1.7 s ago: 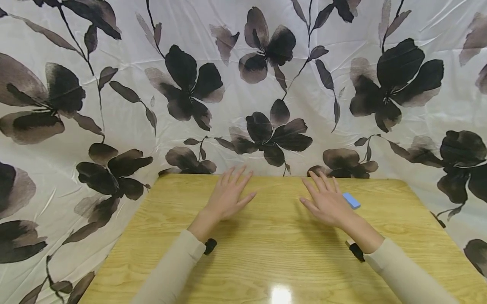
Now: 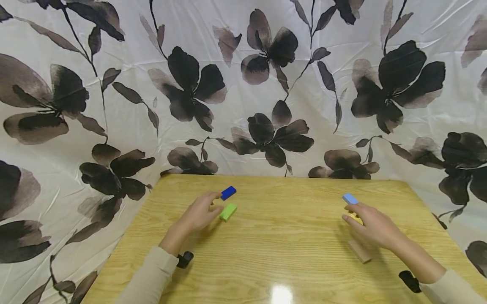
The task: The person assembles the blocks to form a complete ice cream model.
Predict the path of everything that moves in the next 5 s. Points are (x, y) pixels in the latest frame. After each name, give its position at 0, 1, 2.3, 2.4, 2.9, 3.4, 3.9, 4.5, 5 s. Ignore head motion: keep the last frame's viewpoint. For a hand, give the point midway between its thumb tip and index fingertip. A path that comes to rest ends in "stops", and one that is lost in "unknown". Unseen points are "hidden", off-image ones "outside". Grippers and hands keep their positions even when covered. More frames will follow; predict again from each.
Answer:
green block: (228, 212) (228, 212) (229, 211) (230, 210) (230, 210) (230, 210) (230, 210) (234, 209) (243, 208)
plain wooden block: (359, 250) (359, 250) (360, 247) (360, 247) (359, 247) (359, 246) (356, 246) (346, 241) (335, 234)
left hand: (217, 199) (220, 210) (222, 214) (222, 214) (222, 214) (221, 214) (221, 213) (224, 211) (233, 210)
right hand: (333, 212) (349, 246) (354, 254) (355, 255) (356, 254) (355, 254) (351, 253) (341, 249) (329, 243)

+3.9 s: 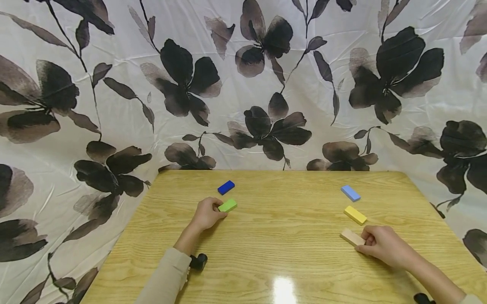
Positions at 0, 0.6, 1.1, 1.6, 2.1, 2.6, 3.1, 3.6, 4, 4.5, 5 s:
green block: (228, 205) (232, 204) (240, 203) (247, 204) (259, 208) (265, 208) (272, 209) (278, 210) (282, 212) (284, 214) (286, 215)
plain wooden block: (353, 238) (343, 234) (331, 229) (319, 228) (308, 230) (301, 229) (298, 228) (296, 226) (296, 226) (294, 228) (293, 229)
left hand: (219, 208) (223, 206) (231, 205) (238, 205) (249, 209) (255, 209) (262, 210) (268, 211) (272, 213) (274, 213) (276, 215)
right hand: (349, 245) (339, 241) (327, 236) (316, 233) (305, 236) (298, 235) (295, 233) (294, 232) (293, 232) (291, 234) (290, 236)

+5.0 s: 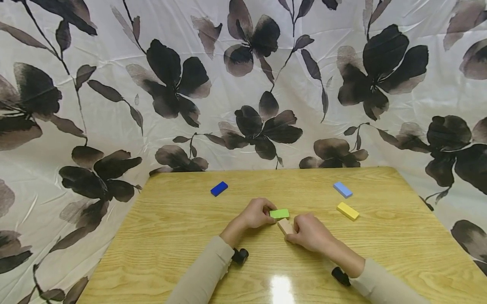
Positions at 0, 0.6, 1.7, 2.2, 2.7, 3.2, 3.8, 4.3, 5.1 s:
left hand: (269, 214) (270, 215) (270, 215) (270, 214) (269, 214) (267, 215) (255, 212) (232, 208) (208, 194)
right hand: (283, 235) (279, 238) (278, 238) (279, 238) (280, 239) (282, 239) (293, 239) (306, 232) (329, 208)

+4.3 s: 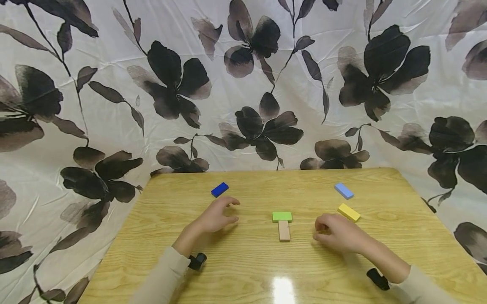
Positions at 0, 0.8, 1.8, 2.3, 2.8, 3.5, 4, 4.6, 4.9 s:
left hand: (232, 209) (209, 194) stops
right hand: (307, 234) (330, 209) (344, 211) (343, 214) stops

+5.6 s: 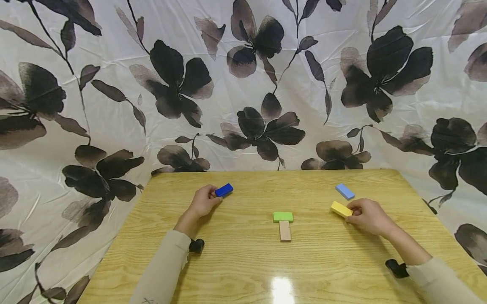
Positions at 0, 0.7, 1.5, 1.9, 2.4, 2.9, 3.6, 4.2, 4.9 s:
dark blue block: (224, 190) (235, 191) (246, 192) (252, 193) (258, 194) (265, 196) (271, 196) (275, 198) (276, 198)
yellow block: (342, 209) (326, 208) (313, 208) (306, 206) (298, 206) (292, 207) (288, 206) (286, 207) (283, 207)
left hand: (214, 193) (224, 193) (235, 194) (241, 195) (247, 197) (253, 198) (259, 199) (263, 200) (264, 200)
right hand: (336, 214) (321, 211) (309, 210) (302, 208) (294, 208) (288, 208) (284, 207) stops

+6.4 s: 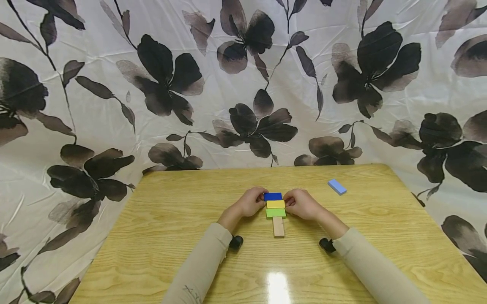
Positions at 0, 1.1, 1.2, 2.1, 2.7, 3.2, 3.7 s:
left hand: (260, 197) (260, 196) (260, 196) (260, 195) (256, 196) (257, 200) (264, 207)

